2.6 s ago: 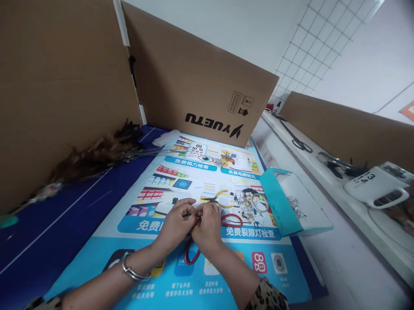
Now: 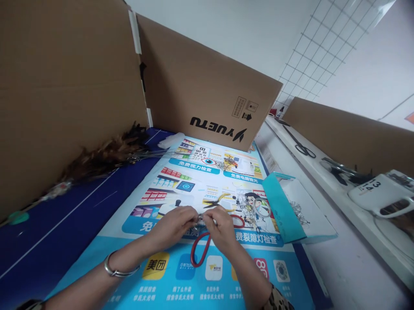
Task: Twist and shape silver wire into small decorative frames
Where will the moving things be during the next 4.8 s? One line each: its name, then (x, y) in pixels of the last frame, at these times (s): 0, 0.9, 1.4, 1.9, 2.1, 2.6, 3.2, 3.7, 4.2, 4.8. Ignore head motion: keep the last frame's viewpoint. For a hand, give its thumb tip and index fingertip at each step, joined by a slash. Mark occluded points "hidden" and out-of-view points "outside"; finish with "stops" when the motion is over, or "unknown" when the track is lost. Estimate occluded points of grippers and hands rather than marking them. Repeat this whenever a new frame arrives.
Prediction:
tangled bunch of silver wire frames: (200, 220) (196, 214) (190, 209) (197, 215) (198, 224) (201, 222) (196, 230) stops
red-handled scissors: (208, 236) (208, 236) (207, 227) stops
left hand: (194, 220)/(197, 225) (184, 212)/(189, 212) (181, 202)/(182, 204) (188, 211)/(190, 212) (190, 217)/(193, 219) (194, 217)/(193, 224) (198, 225)/(193, 230) (195, 219)/(193, 227) (194, 217)/(193, 225) (194, 216)/(193, 219)
right hand: (207, 216)/(205, 219) (201, 222)/(203, 208) (209, 225)/(207, 223) (207, 223)/(208, 217) (194, 231)/(198, 218) (206, 226)/(201, 215) (204, 225)/(200, 224) (198, 231)/(198, 231) (200, 228)/(198, 229) (201, 225)/(201, 229)

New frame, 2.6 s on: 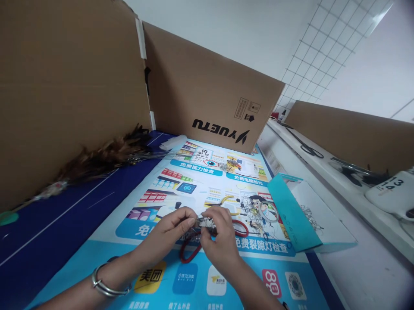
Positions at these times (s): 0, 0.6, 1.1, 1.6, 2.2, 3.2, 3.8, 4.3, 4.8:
tangled bunch of silver wire frames: (202, 224) (197, 234) (193, 236) (195, 236) (196, 236) (198, 236) (195, 236) (198, 236) (197, 232)
left hand: (194, 218)/(194, 226) (199, 227)/(194, 233) (196, 220)/(194, 230) (194, 218)/(193, 227) (195, 217)/(194, 220) (194, 237)/(195, 226) (192, 226)/(194, 223) stops
right hand: (208, 229)/(203, 217) (206, 228)/(201, 227) (199, 234)/(199, 234) (201, 231)/(200, 232) (203, 227)/(202, 232) (204, 223)/(202, 231) (199, 227)/(198, 230) (202, 224)/(201, 229) (207, 230)/(203, 221)

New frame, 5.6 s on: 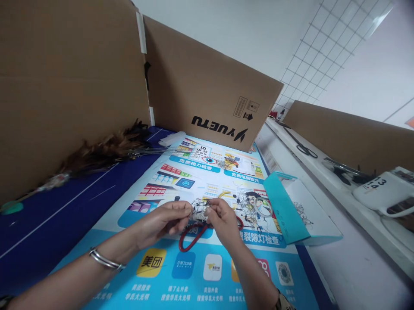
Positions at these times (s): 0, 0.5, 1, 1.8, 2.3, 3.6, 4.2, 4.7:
left hand: (193, 209)/(190, 216) (192, 204)/(189, 212) (190, 201)/(188, 207) (189, 200)/(188, 205) (194, 205)/(192, 213) stops

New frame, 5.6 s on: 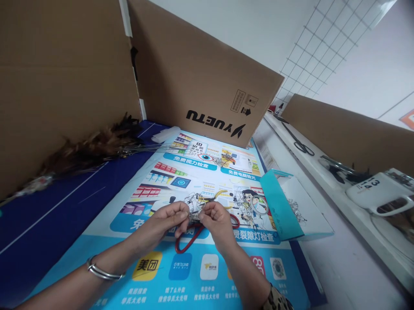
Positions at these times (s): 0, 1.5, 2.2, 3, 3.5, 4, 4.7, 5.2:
left hand: (188, 212)/(187, 218) (187, 222)/(184, 227) (185, 214)/(183, 221) (184, 211)/(184, 218) (187, 215)/(188, 220) stops
right hand: (201, 215)/(204, 210) (208, 213)/(211, 210) (208, 213)/(211, 210) (207, 212)/(210, 210) (206, 210)/(209, 209) (205, 212)/(208, 208) (205, 211)/(208, 209) (209, 209)/(209, 210)

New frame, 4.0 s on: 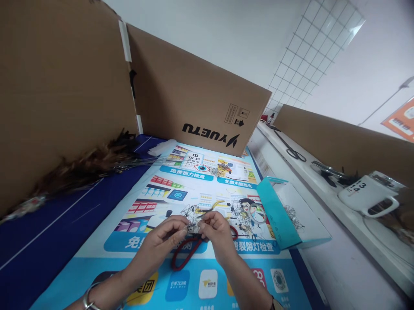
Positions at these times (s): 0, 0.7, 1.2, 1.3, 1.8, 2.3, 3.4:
tangled bunch of silver wire frames: (194, 226) (196, 226) (196, 227) (196, 227) (195, 226) (192, 226) (173, 211)
left hand: (183, 229)/(184, 236) (185, 230)/(186, 237) (185, 230)/(186, 236) (185, 231)/(186, 237) (184, 230)/(185, 235) (184, 225)/(184, 229) (170, 206)/(168, 211)
right hand: (202, 224)/(205, 220) (202, 223)/(204, 220) (205, 221)/(205, 222) (206, 220)/(206, 221) (208, 221)/(207, 223) (208, 218)/(205, 220) (232, 219)/(231, 217)

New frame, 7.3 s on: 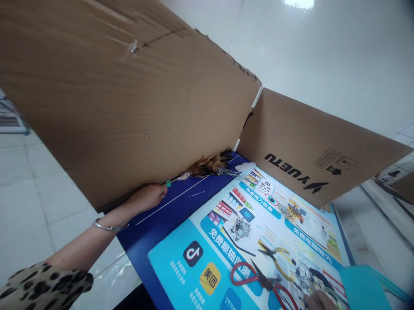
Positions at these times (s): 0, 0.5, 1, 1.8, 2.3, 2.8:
thin straight silver wire: hidden (163, 195) (185, 192) (264, 268) (238, 235) hidden
left hand: (164, 195)/(164, 198) (162, 199)/(161, 200) (182, 196)/(181, 199) (264, 265)/(261, 269) (233, 235)/(233, 239) unknown

